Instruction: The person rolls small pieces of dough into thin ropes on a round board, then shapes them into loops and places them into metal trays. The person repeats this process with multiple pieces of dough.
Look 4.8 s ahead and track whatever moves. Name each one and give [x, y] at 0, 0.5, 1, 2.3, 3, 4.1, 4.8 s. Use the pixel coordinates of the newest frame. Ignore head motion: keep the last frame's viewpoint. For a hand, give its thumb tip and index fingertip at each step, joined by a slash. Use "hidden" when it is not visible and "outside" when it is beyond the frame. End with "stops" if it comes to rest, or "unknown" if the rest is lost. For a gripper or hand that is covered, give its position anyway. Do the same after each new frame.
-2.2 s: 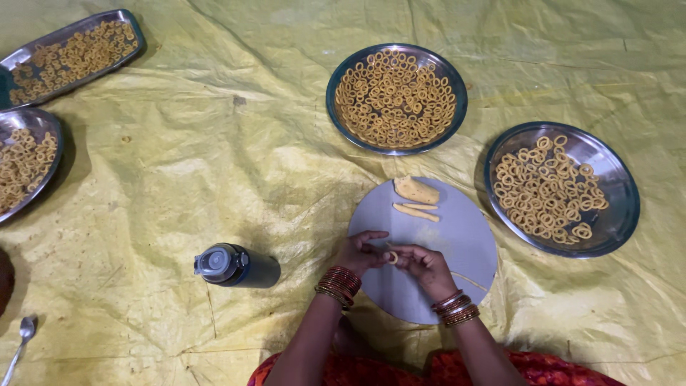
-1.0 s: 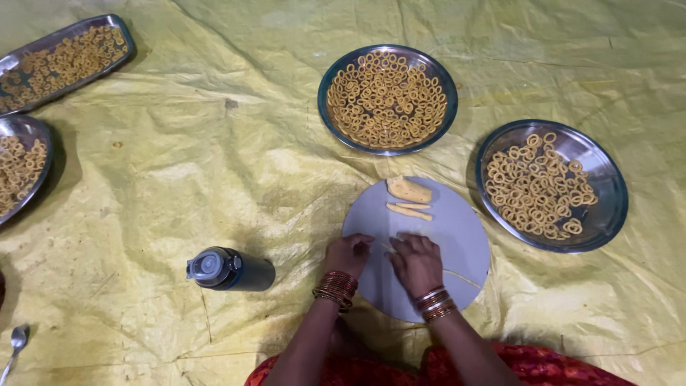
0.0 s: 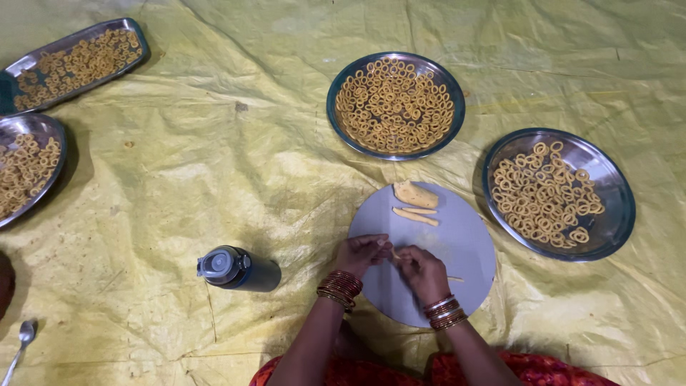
thin dough rope: [418, 266] [390, 255] [392, 256] [414, 275] [413, 266] [390, 275] [393, 262]
left hand: [381, 242]/[386, 240] [385, 254]/[390, 242] [388, 262]/[388, 244] [389, 252]/[392, 240] [367, 253]/[373, 244] [368, 274]/[370, 262] [383, 253]/[387, 249]
right hand: [400, 261]/[398, 252] [394, 261]/[395, 257] [402, 258]/[401, 248] [467, 251]/[454, 250] [382, 274]/[413, 242] [397, 286]/[401, 269] [396, 272]/[397, 262]

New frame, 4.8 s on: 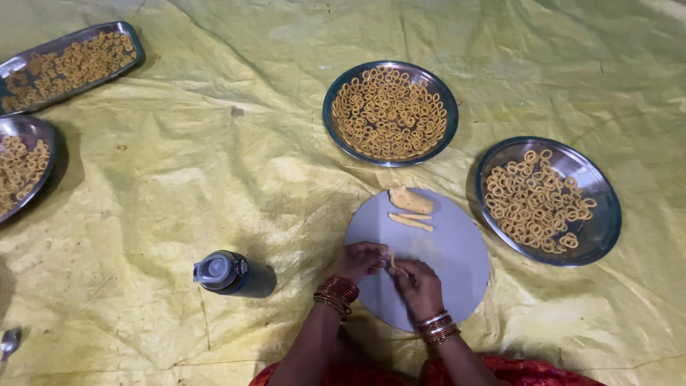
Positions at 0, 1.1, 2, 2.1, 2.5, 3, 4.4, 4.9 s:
small dough ring: hidden hidden hidden hidden [387, 262] [460, 230] [462, 257] [522, 236]
left hand: [382, 254]/[385, 250] [381, 268]/[390, 254] [379, 260]/[381, 247] [377, 262]/[383, 245] [383, 265]/[385, 241] [380, 259]/[380, 242] [363, 258]/[367, 248] [366, 258]/[368, 249]
right hand: [395, 272]/[397, 263] [394, 270]/[392, 266] [403, 265]/[399, 244] [404, 263]/[401, 244] [397, 268]/[390, 257] [471, 238]/[467, 230] [477, 249]/[479, 244] [518, 235]/[538, 225]

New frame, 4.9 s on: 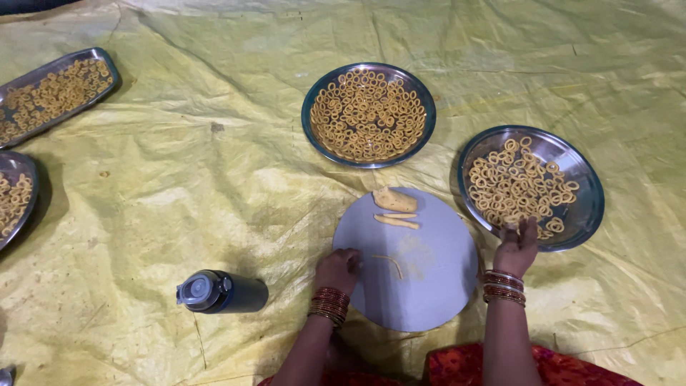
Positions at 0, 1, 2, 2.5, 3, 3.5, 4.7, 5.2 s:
thin dough rope: [392, 261] [380, 263] [380, 252] [388, 257] [393, 259] [389, 258] [373, 256] [369, 261]
left hand: [357, 264]/[359, 254] [372, 268]/[372, 262] [360, 259]/[365, 244] [378, 282]/[388, 274] [374, 259]/[382, 258] [374, 255]/[383, 254] [369, 255]/[371, 240] [375, 264]/[376, 249]
right hand: [511, 227]/[531, 215] [390, 263]/[385, 260] [394, 263]/[388, 254] [405, 256]/[401, 245] [401, 255]/[403, 234] [390, 269]/[387, 250] [382, 268]/[377, 260] [381, 268]/[377, 262]

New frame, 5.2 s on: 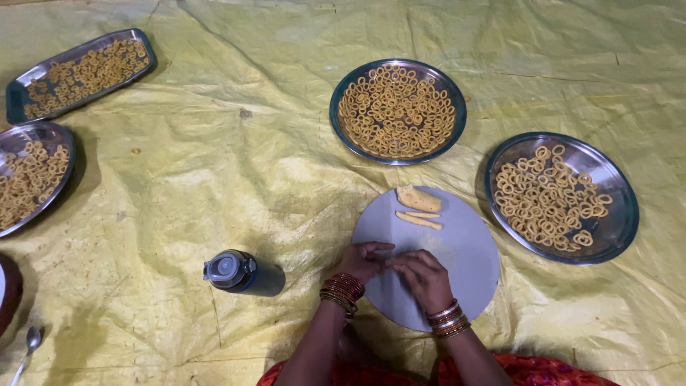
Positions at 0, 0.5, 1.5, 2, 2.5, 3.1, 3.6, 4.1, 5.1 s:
thin dough rope: [386, 259] [389, 258] [398, 264] [533, 222] hidden hidden hidden hidden hidden
short dough strip: [423, 214] [423, 214] [423, 214] [423, 214] [423, 214] [420, 227] [431, 280] [427, 285] [427, 288]
left hand: [391, 263]/[393, 247] [385, 257]/[387, 241] [388, 261]/[390, 244] [384, 258]/[386, 249] [387, 278]/[377, 261] [391, 286]/[381, 262] stops
right hand: [398, 267]/[394, 260] [414, 263]/[408, 253] [406, 267]/[398, 255] [532, 228]/[534, 220] [456, 234]/[455, 226] [443, 227]/[448, 220] [456, 282]/[451, 272] [418, 292]/[431, 268] [392, 286]/[427, 255]

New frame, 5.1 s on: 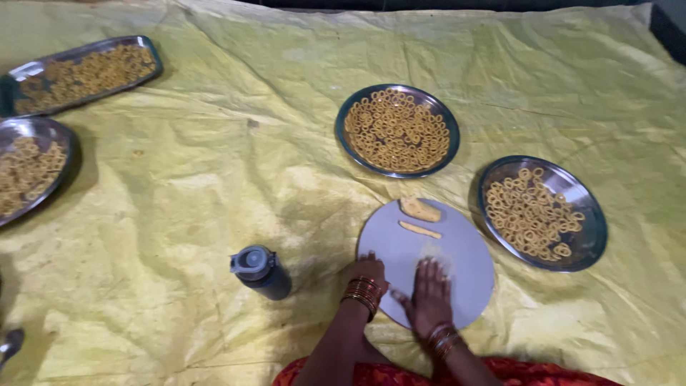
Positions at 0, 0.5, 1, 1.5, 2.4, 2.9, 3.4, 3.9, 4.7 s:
short dough strip: [431, 285] [429, 282] [434, 269] [424, 279] hidden hidden hidden [428, 308] [429, 287]
longer dough strip: [420, 229] [420, 229] [420, 229] [414, 246] [423, 224] stops
left hand: [390, 287]/[377, 262] [388, 293]/[378, 256] [388, 308]/[375, 252] [379, 267]/[372, 244] [375, 264]/[373, 247] [411, 323]/[385, 270] [401, 336]/[391, 267] [395, 315]/[395, 258] [392, 329]/[382, 254]
right hand: [395, 287]/[424, 258] [393, 300]/[423, 271] [396, 279]/[426, 253] [422, 253]/[422, 241] [395, 280]/[413, 252] [404, 247]/[434, 225] [408, 253]/[433, 229] [398, 322]/[418, 287] [405, 301]/[426, 263]

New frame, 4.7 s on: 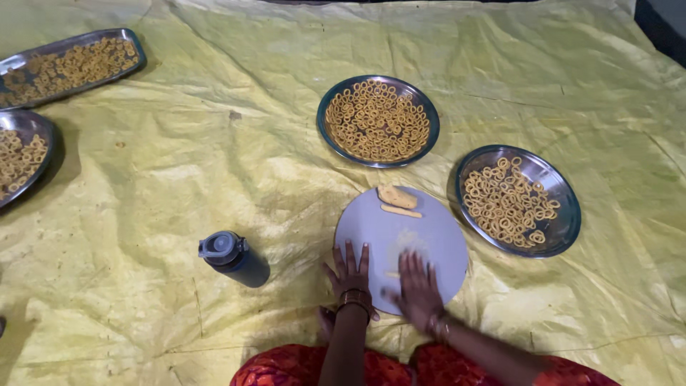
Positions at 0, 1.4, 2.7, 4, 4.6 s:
short dough strip: [408, 277] [411, 252] [410, 255] [414, 262] [415, 264]
left hand: [373, 319]/[364, 246] [371, 315]/[368, 243] [373, 316]/[372, 242] [372, 298]/[376, 242] [366, 276]/[375, 245]
right hand: [385, 290]/[406, 254] [389, 260]/[408, 226] [380, 271]/[399, 234] [382, 280]/[388, 249] [387, 281]/[391, 253]

